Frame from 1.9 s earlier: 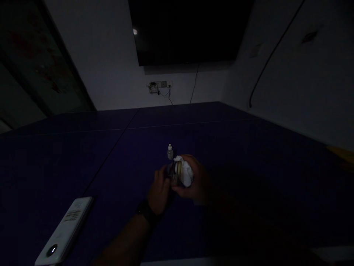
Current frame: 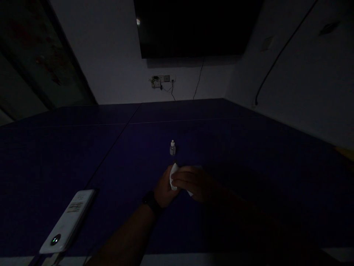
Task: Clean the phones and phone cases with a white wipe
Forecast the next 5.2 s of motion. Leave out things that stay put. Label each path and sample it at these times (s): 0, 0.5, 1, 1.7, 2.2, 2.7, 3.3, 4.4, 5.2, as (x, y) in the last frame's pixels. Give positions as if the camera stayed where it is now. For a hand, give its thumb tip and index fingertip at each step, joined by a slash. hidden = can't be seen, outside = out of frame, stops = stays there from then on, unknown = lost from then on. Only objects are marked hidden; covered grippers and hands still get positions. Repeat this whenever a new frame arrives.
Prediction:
white wipe: (174, 177) (174, 174) (176, 166) (178, 165) (175, 165) (183, 171) (213, 163) (203, 172) (206, 160)
clear phone case with gold edge: hidden hidden (176, 181) (176, 178) (176, 182) (169, 182) (162, 182) stops
blue-gray smartphone: hidden hidden (201, 189) (201, 189) (201, 189) (201, 189) (201, 189) (201, 189) (202, 181)
right hand: (181, 189)/(169, 186) (181, 184)/(170, 182) (183, 173)/(173, 173) (178, 161)/(173, 165) (181, 177)/(173, 178) (191, 177)/(181, 176) (214, 156)/(208, 158) (200, 175)/(198, 176) (204, 160)/(203, 161)

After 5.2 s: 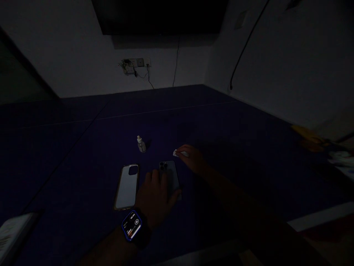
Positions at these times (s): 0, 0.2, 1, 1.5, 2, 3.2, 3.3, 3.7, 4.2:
white wipe: (178, 153) (181, 150) (184, 150) (175, 163) (168, 171) (168, 162) (165, 168) (164, 169) (167, 172)
blue-gray smartphone: (171, 178) (171, 177) (177, 181) (173, 185) hidden (174, 188) stops
left hand: (180, 190)/(168, 175) (184, 182)/(163, 164) (167, 172)/(169, 158) (161, 168)/(175, 167) unknown
right hand: (175, 153)/(174, 155) (179, 149)/(178, 151) (183, 149)/(180, 150) (173, 164)/(168, 160) (166, 173)/(165, 174) (167, 166)/(164, 167) (165, 171)/(162, 172) (164, 173)/(162, 173) (168, 176)/(164, 177)

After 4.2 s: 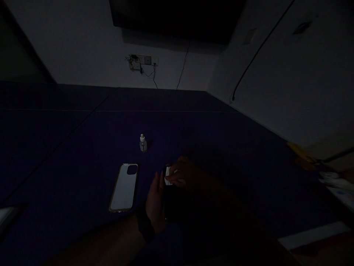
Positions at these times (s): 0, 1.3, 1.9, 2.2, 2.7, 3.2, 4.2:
white wipe: (169, 176) (172, 168) (177, 167) (179, 169) (172, 167) (182, 173) (177, 166)
left hand: (161, 170)/(175, 167) (160, 169)/(171, 165) (161, 170)/(172, 167) (161, 171)/(172, 167) (161, 172)/(173, 169) (164, 172)/(172, 172) (166, 214)/(168, 184)
right hand: (169, 180)/(165, 181) (175, 174)/(171, 174) (176, 173)/(173, 174) (177, 175)/(174, 175) (175, 172)/(171, 170) (174, 168)/(174, 167) (172, 164)/(171, 164)

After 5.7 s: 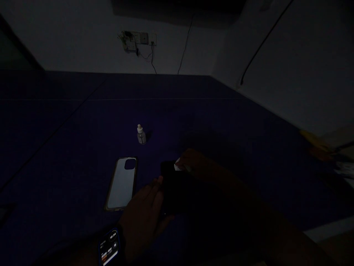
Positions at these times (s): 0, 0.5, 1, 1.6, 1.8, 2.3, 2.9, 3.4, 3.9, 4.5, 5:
white wipe: (178, 166) (177, 168) (172, 169) (178, 168) (175, 172) (179, 164) (179, 167) (170, 163) (168, 165) (166, 171) (171, 167)
right hand: (179, 167)/(174, 170) (176, 171)/(174, 172) (173, 172)/(172, 173) (174, 170)/(175, 172) (174, 174)/(174, 176) (176, 167)/(175, 169) (177, 168)/(177, 169) (169, 163)/(167, 163) (169, 171)/(164, 168) (170, 182)/(162, 177) (173, 177)/(165, 174)

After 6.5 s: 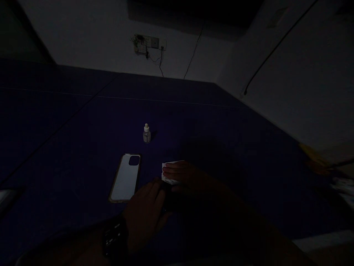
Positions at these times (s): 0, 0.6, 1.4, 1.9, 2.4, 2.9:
white wipe: (168, 172) (174, 165) (181, 167) (176, 169) (182, 168) (176, 165)
right hand: (173, 191)/(163, 175) (178, 176)/(167, 171) (187, 177)/(175, 172) (187, 179)/(173, 173) (188, 178)/(175, 173) (184, 176)/(170, 168)

